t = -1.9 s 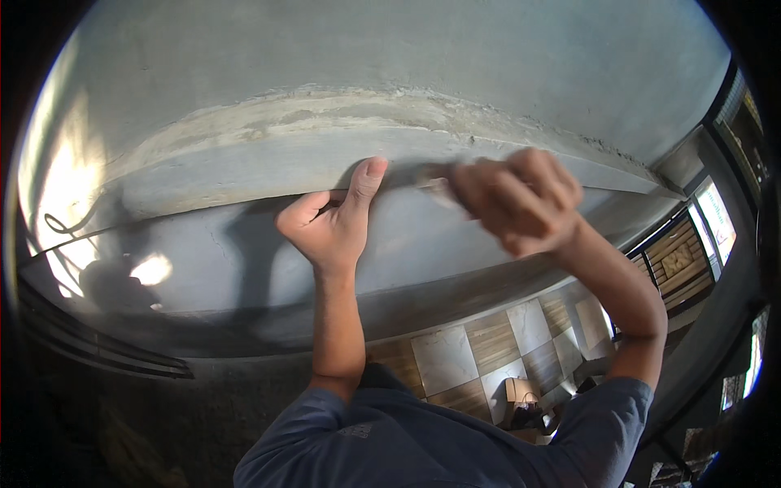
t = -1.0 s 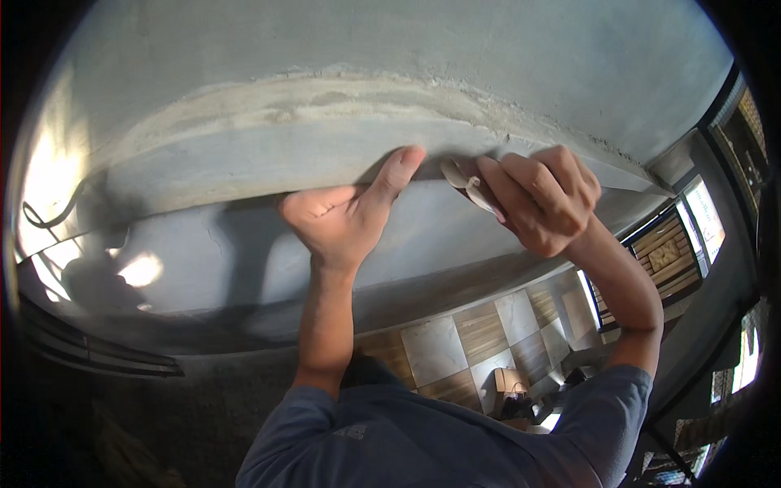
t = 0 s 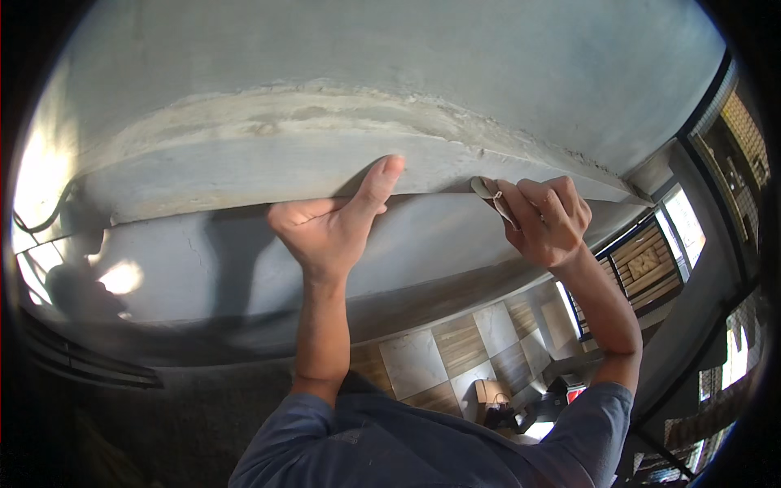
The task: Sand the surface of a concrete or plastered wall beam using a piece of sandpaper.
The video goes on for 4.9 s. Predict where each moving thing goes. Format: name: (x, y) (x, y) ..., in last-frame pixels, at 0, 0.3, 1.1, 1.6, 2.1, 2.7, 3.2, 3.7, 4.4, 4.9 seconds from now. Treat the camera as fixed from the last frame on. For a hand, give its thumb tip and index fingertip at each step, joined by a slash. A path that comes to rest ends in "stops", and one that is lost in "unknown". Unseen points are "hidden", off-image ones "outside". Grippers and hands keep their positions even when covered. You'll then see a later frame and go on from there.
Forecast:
folded reddish-brown sandpaper: (493, 199) (454, 198) (483, 196) (471, 181) (480, 188) (481, 195) (452, 183) (499, 328) (446, 303) (485, 232)
left hand: (398, 158)/(380, 179) (391, 158)/(368, 175) (397, 154)/(381, 177) (390, 152)/(374, 180) (393, 157)/(372, 182) (397, 160)/(372, 198) (390, 158)/(361, 203) (443, 240)/(440, 161) (401, 238)/(404, 205) (384, 141)/(322, 179)
right hand: (510, 206)/(506, 180) (476, 192)/(478, 182) (487, 195)/(486, 181) (490, 193)/(494, 180) (491, 195)/(491, 182) (487, 200)/(491, 186) (480, 193)/(480, 180) (500, 318)/(502, 319) (434, 298)/(437, 299) (483, 224)/(501, 219)

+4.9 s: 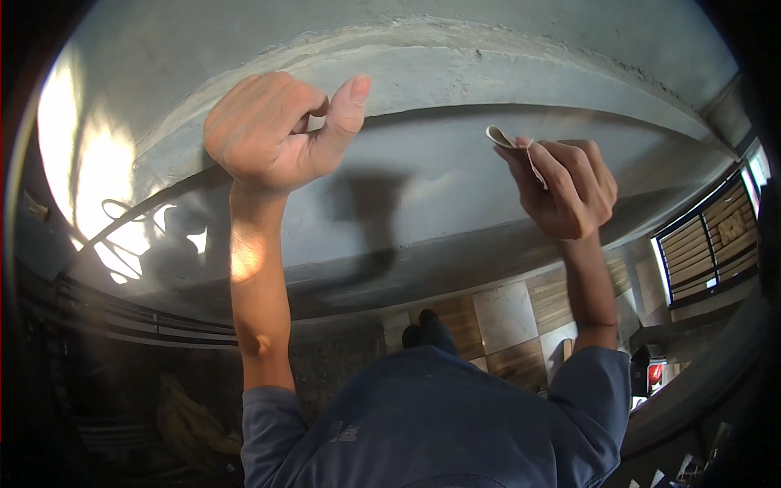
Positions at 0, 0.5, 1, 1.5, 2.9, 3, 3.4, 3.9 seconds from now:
folded reddish-brown sandpaper: (516, 151) (440, 135) (488, 127) (473, 127) (496, 122) (521, 115) (512, 120) (491, 120)
left hand: (358, 73)/(313, 119) (380, 78)/(353, 120) (368, 289)/(345, 136) (391, 296)/(339, 142) (399, 242)/(349, 126) (414, 250)/(359, 123) (454, 227)/(368, 120) (416, 190)/(365, 126)
right hand: (517, 145)/(527, 134) (485, 132)/(469, 108) (502, 127)/(496, 108) (505, 121)/(497, 109) (522, 119)/(519, 112) (529, 109)/(527, 105) (526, 128)/(519, 115) (516, 126)/(504, 102)

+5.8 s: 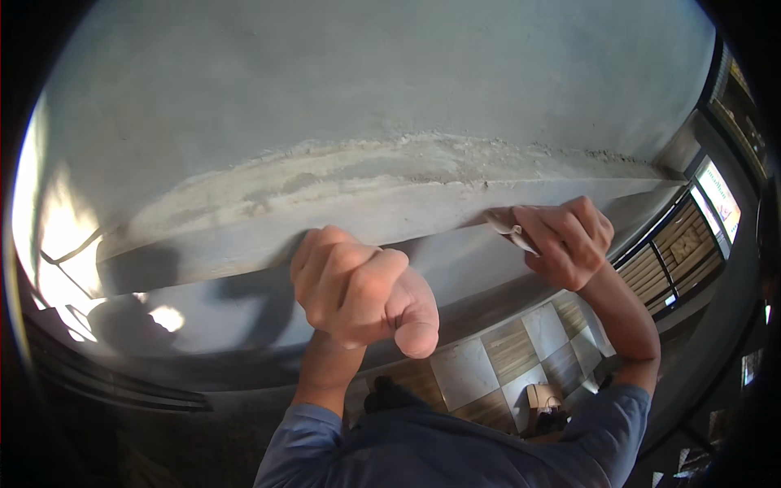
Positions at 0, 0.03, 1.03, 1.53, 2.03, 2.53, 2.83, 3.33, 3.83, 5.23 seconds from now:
folded reddish-brown sandpaper: (510, 228) (508, 225) (509, 219) (447, 232) (498, 222) (427, 235) (463, 220) (462, 236) (485, 229) (500, 225)
left hand: (422, 345)/(395, 257) (418, 338)/(392, 254) (413, 339)/(393, 253) (387, 370)/(396, 253) (392, 373)/(391, 255) (375, 380)/(394, 250) (313, 385)/(376, 278) (286, 281)/(347, 291) (244, 307)/(301, 317) (313, 265)/(341, 273)
right hand: (518, 230)/(515, 213) (515, 227)/(511, 210) (513, 229)/(503, 214) (490, 227)/(480, 215) (513, 225)/(507, 212) (477, 237)/(469, 220) (487, 223)/(494, 231) (500, 229)/(490, 214) (493, 223)/(497, 221) (509, 216)/(510, 215)

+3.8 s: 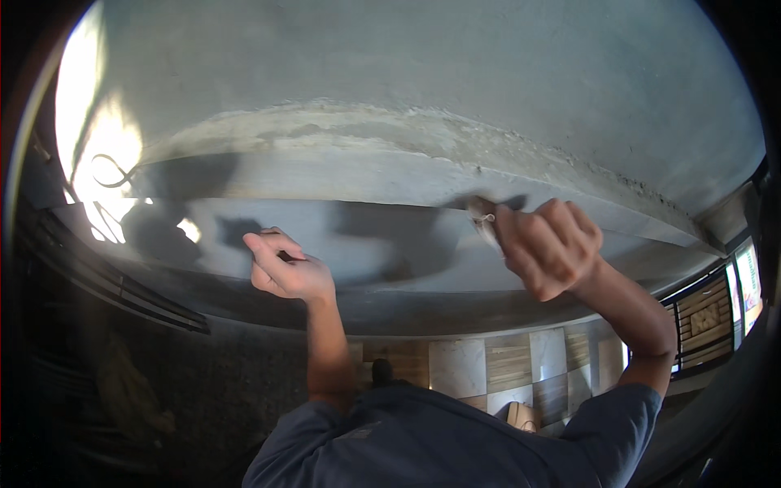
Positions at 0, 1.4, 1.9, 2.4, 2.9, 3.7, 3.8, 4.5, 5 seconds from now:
folded reddish-brown sandpaper: (487, 222) (502, 222) (417, 224) (488, 221) (422, 213) (440, 228) (474, 228) (473, 227) (480, 239)
left hand: (249, 235)/(299, 258) (318, 213)/(347, 228) (302, 235)/(336, 252) (300, 241)/(328, 252) (329, 237)/(351, 248) (312, 249)/(335, 261) (312, 248)/(336, 261) (353, 243)/(367, 258) (416, 258)/(397, 264)
right hand: (498, 219)/(499, 217) (516, 216)/(513, 214) (468, 207)/(472, 211) (500, 208)/(497, 206) (467, 208)/(456, 201) (473, 210)/(464, 215) (485, 212)/(480, 214) (493, 227)/(485, 220) (508, 248)/(510, 239)

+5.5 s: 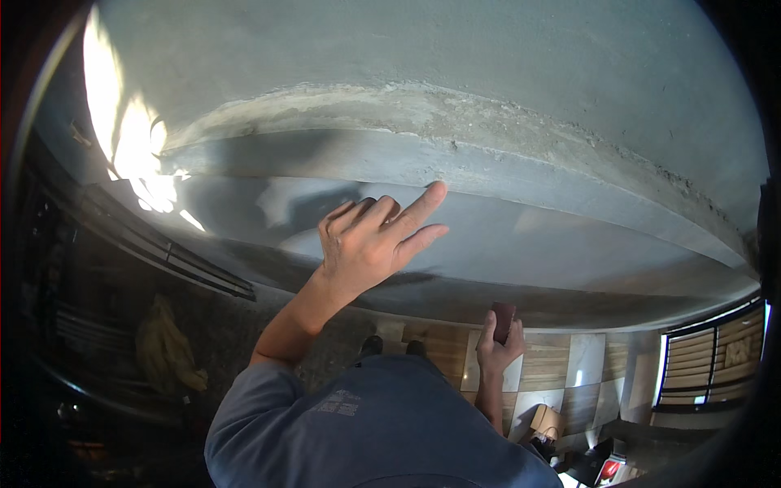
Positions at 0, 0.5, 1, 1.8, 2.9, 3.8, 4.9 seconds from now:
folded reddish-brown sandpaper: (503, 322) (493, 309) (485, 320) (490, 304) (498, 209) (482, 218) (468, 231)
left hand: (435, 226)/(427, 179) (421, 203)/(431, 182) (428, 223)/(434, 188) (357, 228)/(342, 207) (350, 194)/(319, 188) (325, 223)/(304, 196) (325, 238)/(305, 192)
right hand: (494, 313)/(499, 323) (483, 302)/(492, 314) (477, 313)/(487, 328) (484, 288)/(495, 291) (487, 173)/(485, 196) (484, 184)/(484, 188) (496, 208)/(497, 204)

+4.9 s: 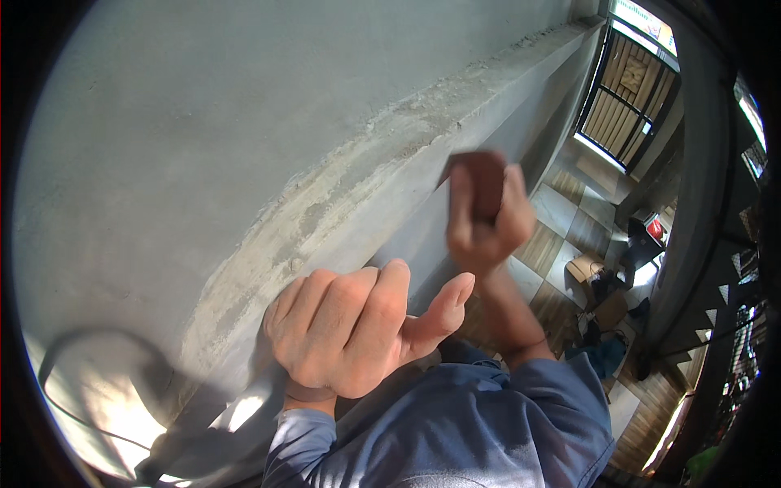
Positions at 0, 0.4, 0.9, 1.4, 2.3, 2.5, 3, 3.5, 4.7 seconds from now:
folded reddish-brown sandpaper: (481, 185) (493, 171) (490, 183) (501, 152) (482, 172) (500, 130) (503, 133) (480, 157) (486, 183)
left hand: (453, 275)/(392, 269) (442, 280)/(397, 276) (450, 289)/(391, 280) (443, 301)/(394, 289) (425, 272)/(389, 280) (417, 260)/(382, 279) (406, 251)/(378, 276) (393, 246)/(367, 280) (393, 208)/(354, 212)
right hand: (480, 155)/(482, 150) (471, 159)/(482, 166) (477, 162)/(483, 157) (472, 144)/(482, 149) (472, 142)/(473, 134) (473, 130)/(476, 124) (473, 119)/(484, 127) (462, 141)/(480, 140) (459, 180)/(471, 178)

